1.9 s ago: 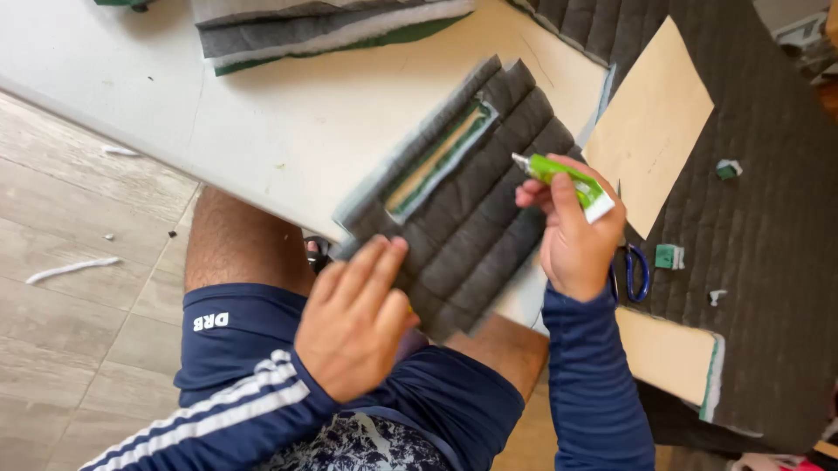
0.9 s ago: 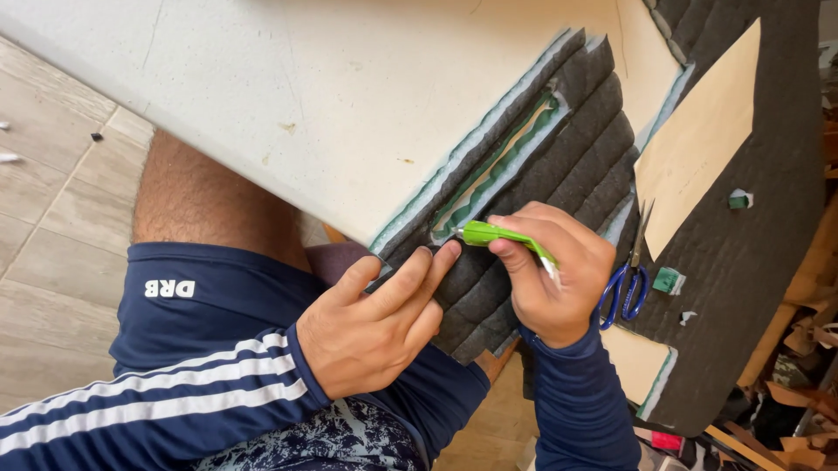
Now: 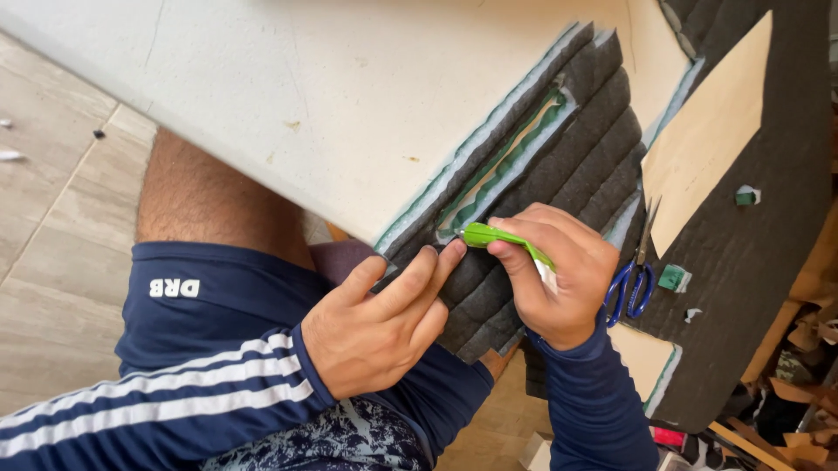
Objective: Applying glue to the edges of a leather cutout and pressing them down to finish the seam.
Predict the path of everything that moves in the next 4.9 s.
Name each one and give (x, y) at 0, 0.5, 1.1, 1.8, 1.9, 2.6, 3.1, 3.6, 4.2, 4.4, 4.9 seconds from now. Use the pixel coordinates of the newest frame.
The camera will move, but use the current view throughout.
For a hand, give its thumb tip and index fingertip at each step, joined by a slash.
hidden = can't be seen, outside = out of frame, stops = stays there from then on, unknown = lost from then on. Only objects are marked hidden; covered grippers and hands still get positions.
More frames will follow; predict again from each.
green glue tube: (508, 239) (509, 229) (518, 224) (524, 217) (524, 217) (534, 201) (562, 185) (574, 167) (587, 152) (587, 150) (589, 134)
right hand: (493, 237)/(496, 227) (495, 225)/(495, 216) (506, 220)/(506, 211) (514, 213)/(513, 204) (512, 212)/(512, 202) (525, 197)/(525, 187) (554, 180)/(550, 173) (564, 161)/(560, 156) (581, 144)/(573, 141) (582, 140)/(575, 139) (582, 123)/(571, 131)

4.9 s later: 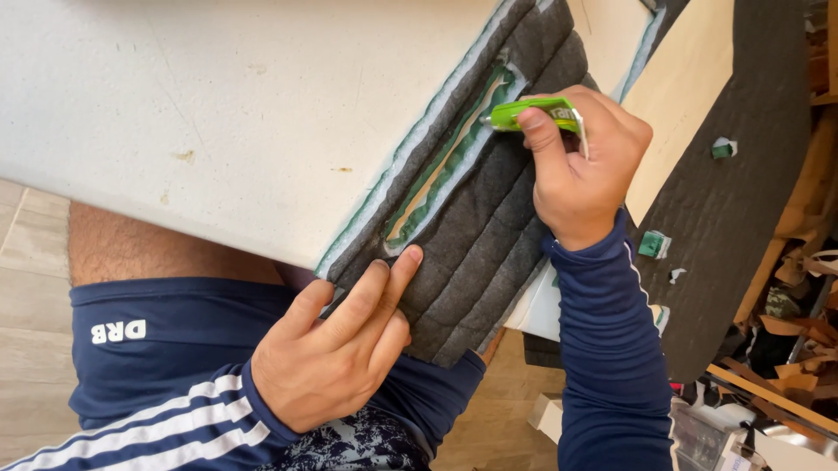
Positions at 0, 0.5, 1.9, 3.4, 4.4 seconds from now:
green glue tube: (537, 113) (556, 92) (557, 82) (578, 83) (560, 108)
left hand: (397, 329)/(375, 334) (402, 331)/(372, 334) (399, 330)/(374, 336) (419, 329)/(377, 337) (423, 340)/(375, 342)
right hand: (526, 103)/(520, 110) (550, 87)/(540, 97) (549, 70)/(545, 97) (571, 73)/(561, 92) (548, 100)/(540, 110)

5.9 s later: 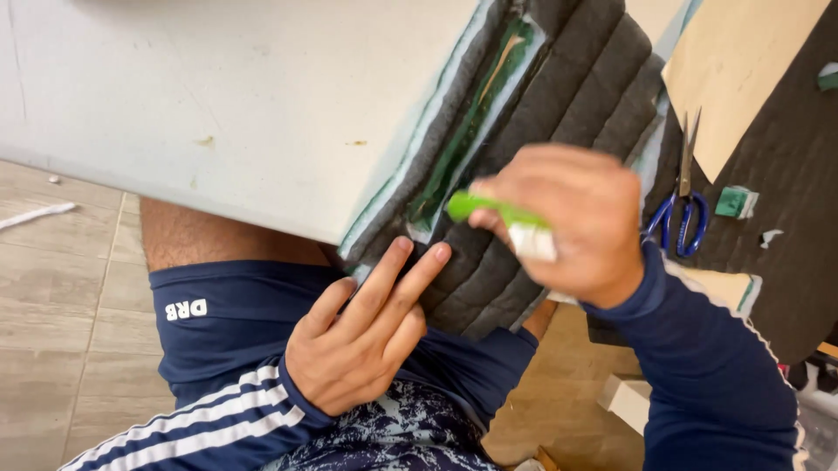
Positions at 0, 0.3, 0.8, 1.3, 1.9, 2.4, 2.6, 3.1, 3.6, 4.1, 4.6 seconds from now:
dark gray quilted panel with green-edged slot: (513, 147) (513, 147) (513, 147) (513, 147) (513, 147) (513, 147) (513, 147) (513, 147) (513, 147) (513, 147) (442, 129)
green glue tube: (500, 216) (504, 209) (486, 229) (488, 281) outside (616, 468) (599, 455) (549, 358) (599, 408) (724, 301) (794, 238)
small yellow glue cap: hidden hidden hidden hidden (501, 462) outside (522, 433) (538, 433) (550, 432) (696, 260) (763, 246)
left hand: (414, 318)/(400, 328) (403, 317)/(399, 333) (391, 319)/(397, 333) (426, 339)/(399, 333) outside outside outside/(487, 455) outside/(548, 437) (571, 457)/(560, 418) (497, 299)/(495, 293) outside
right hand: (467, 217)/(467, 199) (471, 203)/(472, 192) (452, 227)/(456, 212) (462, 288)/(464, 251) outside/(597, 463) outside/(565, 454) outside/(574, 427) (561, 384)/(521, 344) (614, 436)/(575, 391) (735, 294)/(730, 298) (794, 238)/(775, 249)

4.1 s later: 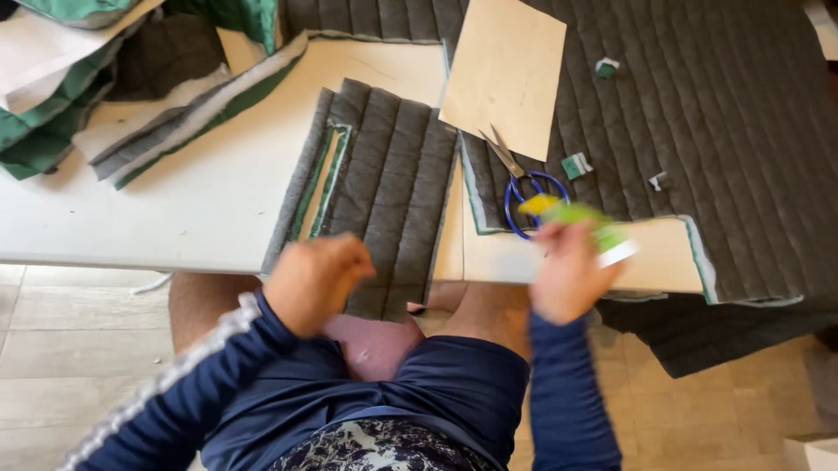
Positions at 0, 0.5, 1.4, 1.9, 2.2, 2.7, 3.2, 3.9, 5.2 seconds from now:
dark gray quilted panel with green-edged slot: (367, 194) (361, 206) (317, 206) (374, 215) (366, 207) stops
green glue tube: (587, 228) (622, 166) stops
blue-handled scissors: (521, 178) (521, 178) (518, 190) (467, 272) (413, 309) (402, 301) (399, 295) (398, 289) (423, 184)
small yellow glue cap: (534, 205) (596, 180) stops
left hand: (371, 269)/(367, 265) (358, 83)/(349, 61) (177, 196)/(166, 191) (285, 260)/(265, 258) (289, 253)/(302, 250) (297, 241)/(314, 244) (296, 247)/(315, 245) (317, 249)/(332, 231) (298, 246)/(313, 238)
right hand: (580, 216)/(583, 222) (611, 164)/(610, 177) (494, 214)/(519, 174) (465, 299)/(448, 257) (426, 338)/(402, 301) (410, 329)/(388, 291) (406, 324)/(385, 284) (402, 314)/(379, 276) (334, 250)/(343, 256)

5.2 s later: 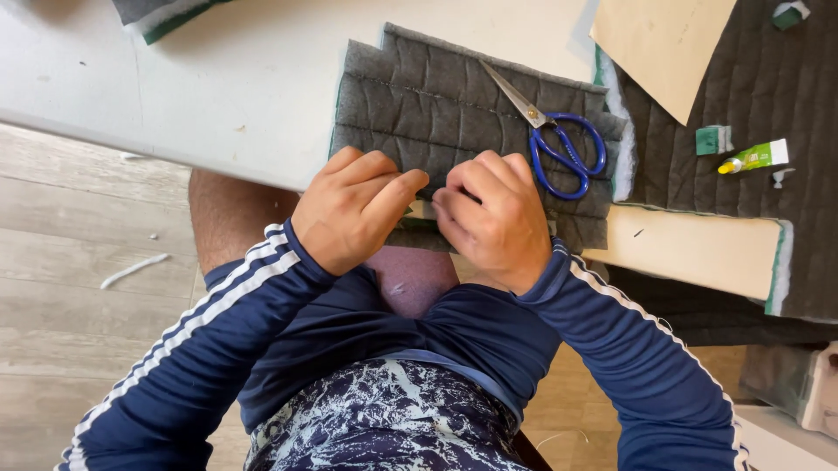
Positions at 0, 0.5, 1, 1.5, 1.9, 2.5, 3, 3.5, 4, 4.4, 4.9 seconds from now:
left hand: (410, 189)/(420, 178) (416, 201)/(426, 152) (410, 201)/(420, 167) (423, 218)/(436, 202) (412, 206)/(431, 193) (417, 209)/(430, 197) (426, 222)/(448, 212) (430, 224)/(450, 213) (431, 223)/(452, 208) (425, 225)/(447, 210) (458, 232)/(476, 205)
right hand: (434, 194)/(442, 204) (436, 185)/(451, 192) (432, 191)/(456, 193) (436, 190)/(455, 191) (492, 178)/(496, 185) (475, 199)/(482, 210) (486, 190)/(491, 202) (536, 190)/(539, 199) (526, 215)/(534, 226) (531, 205)/(536, 214) (522, 203)/(545, 205)

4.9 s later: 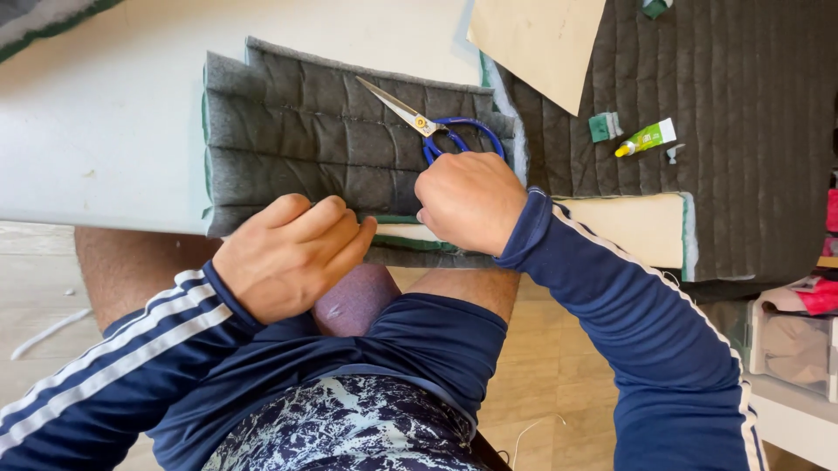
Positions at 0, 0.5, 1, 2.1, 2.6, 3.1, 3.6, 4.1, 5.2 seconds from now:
left hand: (351, 249)/(369, 219) (193, 179)/(204, 168) (393, 275)/(404, 236) (394, 275)/(403, 230) (379, 264)/(401, 230) (391, 271)/(399, 230) (309, 277)/(325, 236) (243, 236)/(261, 192) (373, 298)/(353, 207)
right hand: (431, 208)/(454, 207) (425, 213)/(452, 211) (418, 211)/(437, 208) (459, 214)/(459, 228) (451, 215)/(477, 225) (438, 257)/(430, 231) (421, 270)/(424, 235) (498, 261)/(471, 222) (672, 153)/(708, 136)

